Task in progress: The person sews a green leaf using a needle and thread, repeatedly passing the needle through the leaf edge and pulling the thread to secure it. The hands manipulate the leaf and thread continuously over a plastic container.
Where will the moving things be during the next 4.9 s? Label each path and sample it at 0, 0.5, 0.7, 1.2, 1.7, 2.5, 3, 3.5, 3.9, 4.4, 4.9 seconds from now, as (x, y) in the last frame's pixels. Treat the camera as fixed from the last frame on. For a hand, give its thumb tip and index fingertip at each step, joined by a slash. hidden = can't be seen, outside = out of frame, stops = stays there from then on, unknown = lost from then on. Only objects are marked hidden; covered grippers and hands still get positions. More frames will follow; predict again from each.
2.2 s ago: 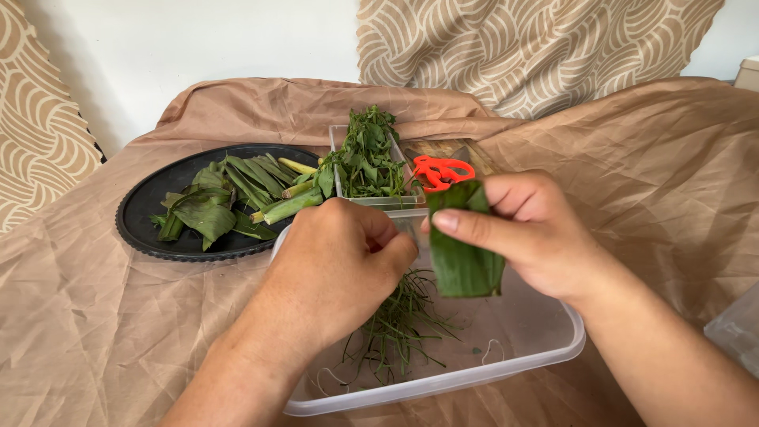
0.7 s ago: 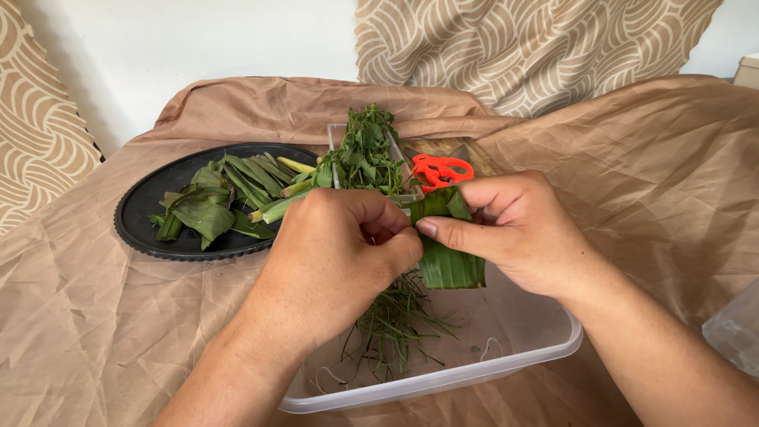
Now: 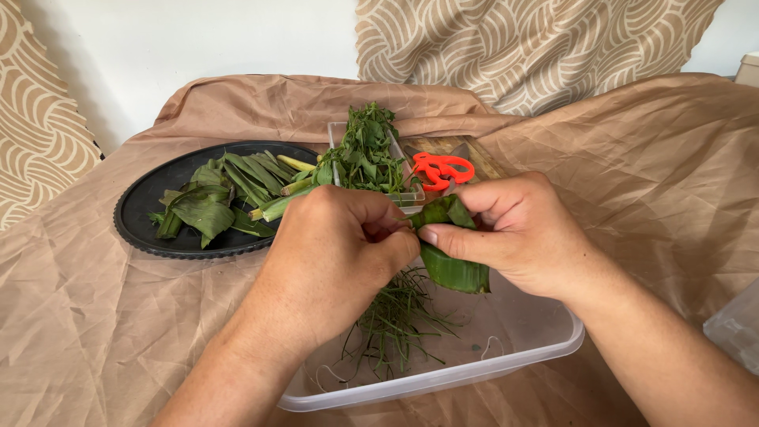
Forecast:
folded green leaf: (453, 243) (485, 208) (476, 214) (454, 233) (450, 234) (454, 241) (462, 233) (485, 212) (478, 214) (456, 221) (448, 227)
left hand: (407, 244)/(398, 245) (386, 237)/(380, 232) (406, 246)/(388, 251) (406, 223)/(399, 202) (406, 225)/(399, 222) (403, 227)/(397, 232) (391, 220)/(390, 218) (384, 225)/(377, 222) (390, 233)/(369, 241) (401, 239)/(405, 222) (410, 220)/(390, 214)
right hand: (433, 235)/(443, 244) (474, 196)/(462, 193) (466, 197)/(458, 201) (442, 222)/(427, 210) (439, 221)/(430, 219) (437, 227)/(428, 222) (446, 215)/(435, 204) (470, 188)/(458, 190) (467, 190)/(457, 197) (443, 205)/(433, 201) (441, 212)/(429, 207)

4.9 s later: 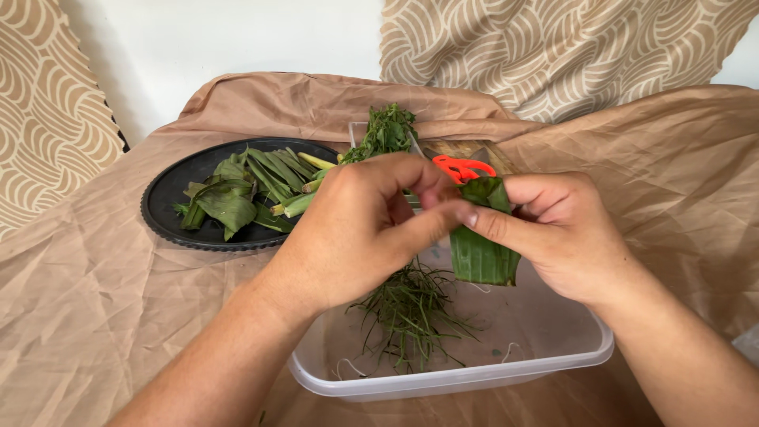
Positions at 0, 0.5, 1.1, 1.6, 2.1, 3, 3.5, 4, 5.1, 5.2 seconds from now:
folded green leaf: (485, 231) (488, 230) (537, 195) (479, 248) (480, 243) (486, 242) (503, 217) (485, 231) stops
left hand: (451, 223)/(429, 217) (443, 211)/(439, 209) (418, 224)/(417, 222) (427, 242)/(439, 223) (449, 218)/(441, 215) (439, 230)/(424, 232) (417, 215)/(418, 212) (435, 244)/(433, 218) (445, 240)/(435, 233) (445, 240)/(435, 233)
right hand: (476, 217)/(463, 211) (480, 214)/(466, 211) (545, 175)/(524, 182) (469, 237)/(458, 228) (471, 230)/(459, 226) (474, 230)/(464, 233) (500, 199)/(484, 192) (477, 221)/(465, 219) (474, 225)/(474, 223) (471, 225)/(477, 227)

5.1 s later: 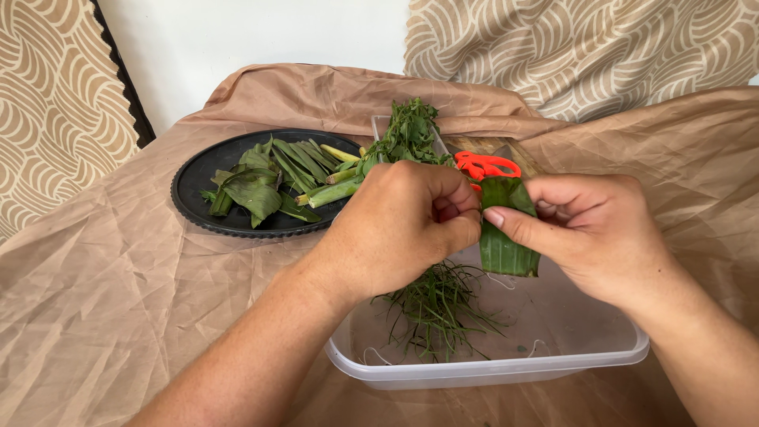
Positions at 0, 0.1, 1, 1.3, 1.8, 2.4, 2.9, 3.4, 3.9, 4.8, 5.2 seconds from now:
folded green leaf: (508, 227) (508, 228) (551, 199) (515, 223) (506, 226) (515, 220) (532, 200) (505, 220) (503, 222) (505, 234) (505, 232)
left hand: (472, 231)/(462, 224) (472, 231)/(462, 224) (438, 225)/(428, 223) (460, 231)/(446, 225) (481, 230)/(452, 243) (451, 209)/(440, 222) (450, 224)/(450, 234) (469, 228)/(464, 227) (470, 224)/(460, 222) (472, 235)/(464, 233) (470, 226)/(464, 223)
right hand: (499, 218)/(498, 217) (496, 218)/(502, 221) (552, 187)/(536, 177) (510, 216)/(500, 213) (499, 216)/(495, 217) (508, 214)/(499, 211) (536, 194)/(529, 188) (503, 216)/(498, 216) (499, 216)/(502, 219) (498, 226)/(498, 222) (498, 224)/(496, 219)

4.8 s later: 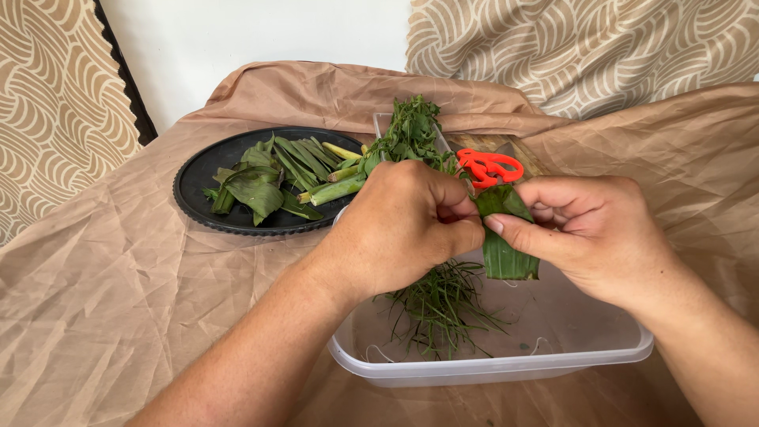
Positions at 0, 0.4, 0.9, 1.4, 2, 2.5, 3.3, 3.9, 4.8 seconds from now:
folded green leaf: (508, 232) (508, 231) (534, 210) (550, 193) (507, 222) (504, 227) (519, 221) (504, 221) (500, 227)
left hand: (474, 233)/(466, 232) (472, 224)/(467, 221) (449, 221)/(440, 215) (446, 232)/(438, 232) (474, 232)/(465, 233) (473, 232)/(462, 231) (456, 224)/(444, 222) (451, 243)/(438, 241) (469, 229)/(461, 221)
right hand: (500, 225)/(501, 221) (500, 223)/(498, 217) (529, 204)/(520, 189) (550, 185)/(539, 162) (505, 217)/(501, 216) (500, 221)/(499, 219) (513, 212)/(506, 202) (507, 220)/(502, 222) (495, 222)/(503, 231)

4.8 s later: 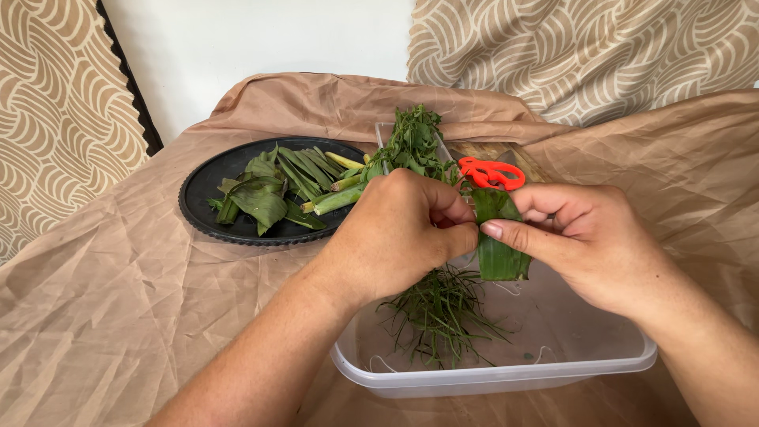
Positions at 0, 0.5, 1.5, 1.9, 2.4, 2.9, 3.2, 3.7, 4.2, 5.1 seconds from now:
left hand: (470, 237)/(463, 228) (470, 241)/(462, 238) (470, 237)/(460, 236) (467, 231)/(461, 232) (470, 233)/(465, 230) (468, 234)/(462, 227) (471, 236)/(467, 231) (475, 237)/(467, 238) (465, 234)/(462, 233) (477, 227)/(464, 208)
right hand: (496, 229)/(504, 238) (496, 236)/(527, 248) (497, 229)/(497, 232) (497, 225)/(499, 231) (497, 224)/(505, 233) (499, 232)/(511, 245) (503, 220)/(521, 235) (496, 229)/(522, 246) (502, 235)/(494, 231) (505, 219)/(503, 216)

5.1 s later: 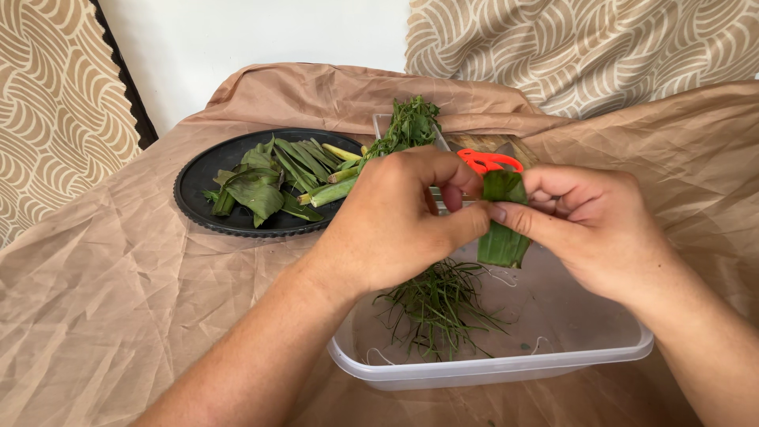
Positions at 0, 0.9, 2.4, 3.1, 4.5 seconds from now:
folded green leaf: (504, 219) (504, 227) (499, 226) (498, 225) (527, 210)
left hand: (474, 219)/(461, 201) (472, 218)/(464, 212) (461, 231)/(436, 234) (470, 218)/(461, 209) (431, 211)/(423, 204)
right hand: (503, 212)/(501, 209) (500, 217)/(497, 223) (495, 220)/(501, 232) (496, 222)/(501, 232) (532, 203)/(513, 190)

